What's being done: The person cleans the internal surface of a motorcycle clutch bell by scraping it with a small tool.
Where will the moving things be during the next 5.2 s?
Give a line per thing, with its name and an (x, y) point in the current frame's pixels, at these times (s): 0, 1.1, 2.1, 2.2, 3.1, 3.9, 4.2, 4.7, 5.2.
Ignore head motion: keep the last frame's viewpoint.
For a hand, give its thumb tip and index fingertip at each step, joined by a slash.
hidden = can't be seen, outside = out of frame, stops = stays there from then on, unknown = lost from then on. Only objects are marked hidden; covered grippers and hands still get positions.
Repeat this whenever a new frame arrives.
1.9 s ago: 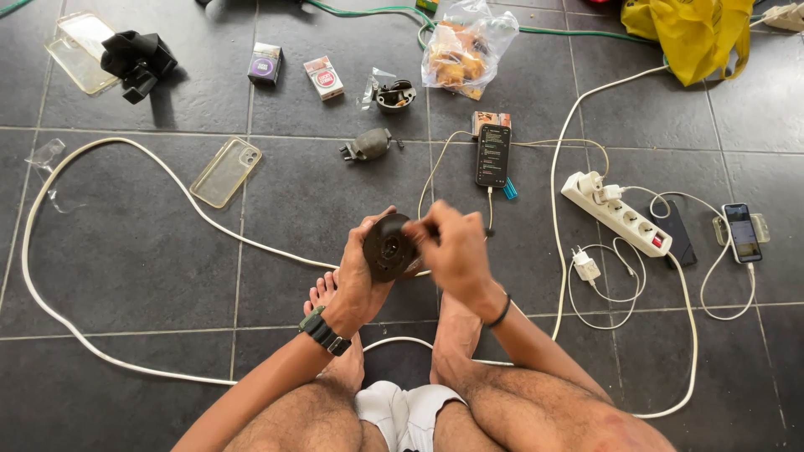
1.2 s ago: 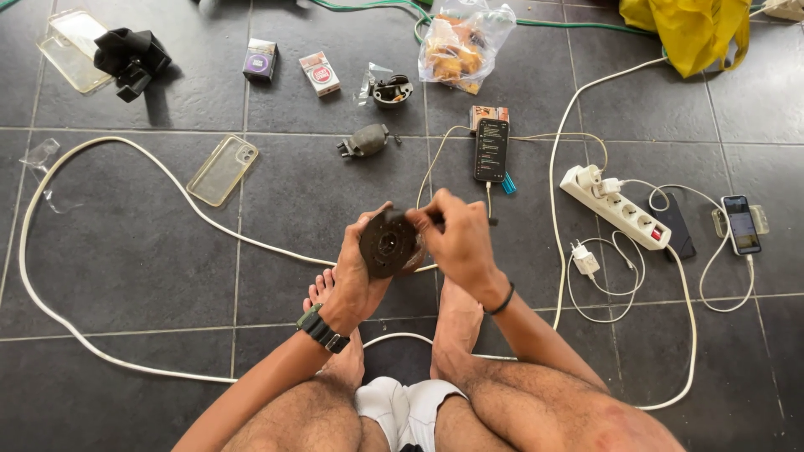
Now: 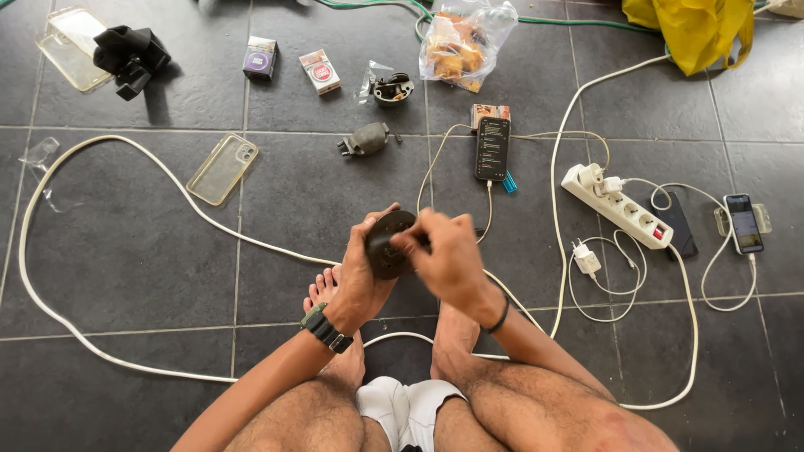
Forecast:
thin black scraping tool: (423, 237) (420, 237) (435, 227) (425, 235) (439, 219) (433, 229) (437, 224) (420, 239) (425, 233)
left hand: (373, 221)/(393, 206) (369, 220)/(388, 202) (375, 219)/(389, 198) (372, 220)/(390, 201) (374, 212)/(387, 189) (372, 221)/(391, 202) stops
right hand: (389, 240)/(409, 240) (386, 239)/(408, 240) (403, 222)/(421, 228) (392, 234)/(413, 236) (407, 215)/(426, 221) (399, 229)/(419, 229) (401, 224)/(423, 225) (386, 241)/(408, 240) (394, 234)/(413, 235)

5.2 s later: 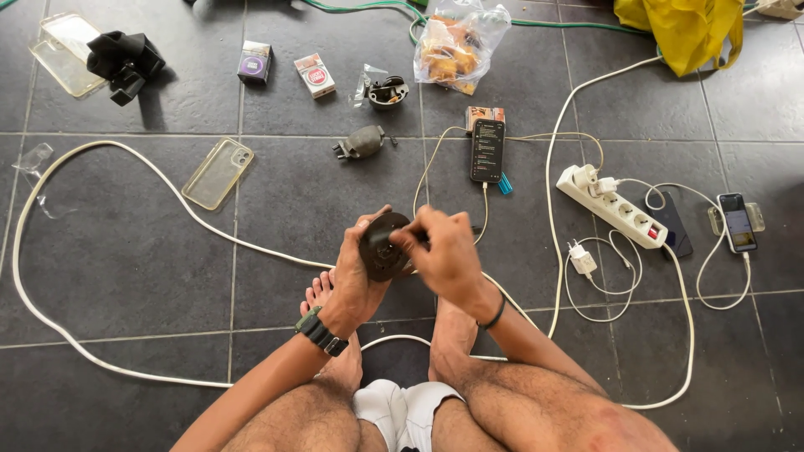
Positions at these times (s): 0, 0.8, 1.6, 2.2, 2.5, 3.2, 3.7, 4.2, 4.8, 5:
thin black scraping tool: (421, 235) (421, 234) (426, 232) (413, 241) (416, 235) (434, 220) (431, 223) (418, 238) (495, 211) (494, 209)
left hand: (371, 221)/(387, 202) (370, 220)/(389, 203) (368, 222)/(382, 200) (364, 225)/(381, 206) (364, 219)/(383, 199) (365, 226)/(381, 206) (364, 225)/(382, 207) (365, 225)/(384, 207) (346, 224)/(369, 207) (344, 224)/(368, 208)
right hand: (389, 236)/(408, 237) (390, 235)/(409, 237) (394, 232)/(414, 233) (381, 244)/(401, 242) (384, 236)/(405, 236) (402, 216)/(419, 222) (399, 221)/(417, 227) (383, 241)/(405, 239) (482, 201)/(492, 181) (483, 198)/(492, 176)

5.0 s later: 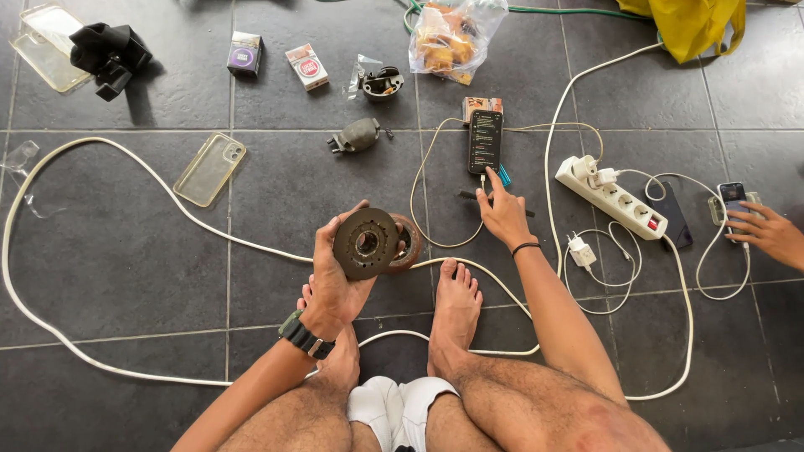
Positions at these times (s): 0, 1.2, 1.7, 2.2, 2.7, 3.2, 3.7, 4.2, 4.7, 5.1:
thin black scraping tool: (491, 202) (491, 198) (487, 197) (486, 196) (489, 194) (489, 197) (488, 196) (489, 194) (504, 189) (503, 186)
right hand: (479, 191)/(488, 168) (475, 190)/(486, 168) (466, 189)/(479, 166) (463, 189)/(477, 167) (468, 187)/(484, 163) (464, 198)/(476, 166) (466, 197)/(477, 166) (466, 196)/(479, 164) (498, 195)/(500, 161) (499, 191)/(495, 156)

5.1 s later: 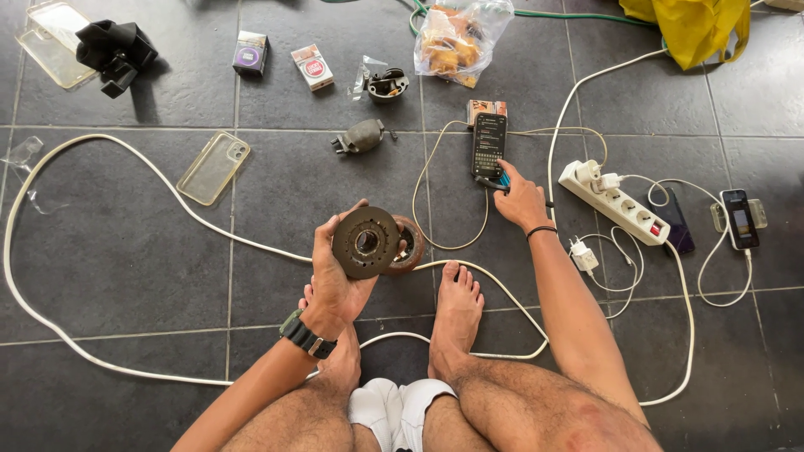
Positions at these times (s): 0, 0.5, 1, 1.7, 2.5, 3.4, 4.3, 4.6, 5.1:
right hand: (502, 194)/(498, 159) (501, 197)/(495, 163) (491, 198)/(483, 164) (487, 200)/(478, 167) (498, 194)/(492, 161) (499, 179)/(493, 142) (502, 181)/(496, 146) (505, 187)/(500, 150) (506, 186)/(503, 151)

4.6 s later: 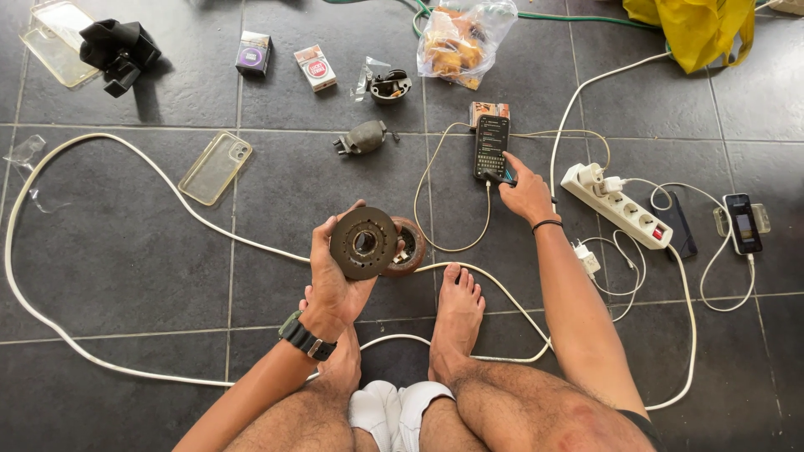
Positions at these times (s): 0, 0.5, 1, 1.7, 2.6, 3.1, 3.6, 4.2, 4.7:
dark round metal clutch part: (363, 242) (362, 241) (377, 245) (391, 255) (385, 251) (382, 248) (383, 248) (376, 239) (374, 242)
thin black scraping tool: (509, 183) (510, 184) (468, 208) (426, 235) (416, 241) (416, 236) (426, 221) (418, 243) (423, 254)
left hand: (335, 219)/(360, 203) (335, 218)/(361, 202) (354, 218)/(378, 207) (383, 222)/(392, 231) (368, 215)/(381, 213) (370, 205)/(389, 204) (365, 212)/(384, 204) (357, 214)/(375, 198) (357, 219)/(376, 203)
right hand: (508, 189)/(504, 153) (510, 189)/(507, 153) (441, 212)/(451, 204) (392, 246)/(414, 236) (379, 249)/(404, 239) (382, 243)/(407, 234) (389, 226)/(417, 222) (388, 248)/(413, 240) (395, 262)/(419, 252)

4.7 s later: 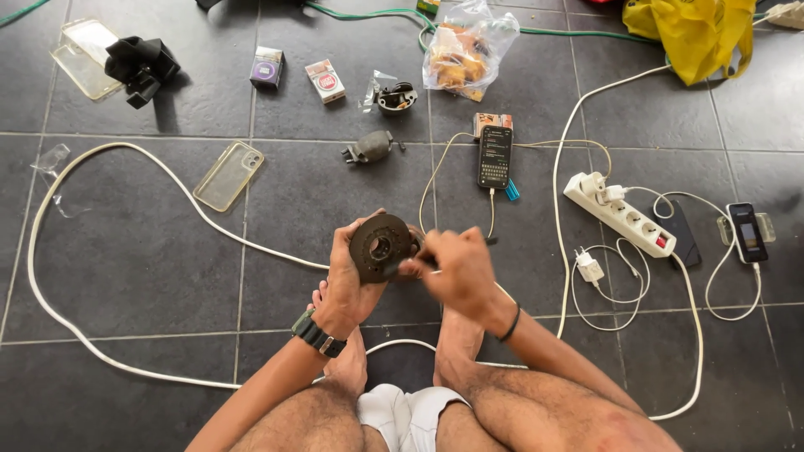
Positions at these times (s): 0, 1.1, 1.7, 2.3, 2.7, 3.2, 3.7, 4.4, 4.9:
dark round metal clutch part: (379, 247) (369, 252) (368, 252) (369, 252) (368, 249) (365, 252) (384, 253) (398, 267) (392, 256)
thin black scraping tool: (427, 260) (500, 200) (500, 202) (497, 217) (493, 207) (492, 214) (486, 241) (422, 289) (432, 275)
black smartphone with dark lit screen: (494, 157) (494, 157) (494, 157) (494, 157) (494, 157) (499, 164) (500, 188) stops
left hand: (363, 226)/(382, 210) (345, 229)/(365, 217) (344, 229)/(364, 215) (346, 229)/(366, 214) (346, 227)/(366, 213) (343, 231)/(361, 217) (363, 227)/(383, 220) (396, 224)/(408, 233) (379, 224)/(397, 222)
right hand: (400, 267)/(423, 258) (508, 192)/(505, 163) (508, 195)/(508, 163) (503, 210)/(497, 175) (494, 199)/(520, 177) (496, 202)/(499, 210) (484, 227)/(488, 241) (392, 300)/(420, 285) (401, 287)/(428, 273)

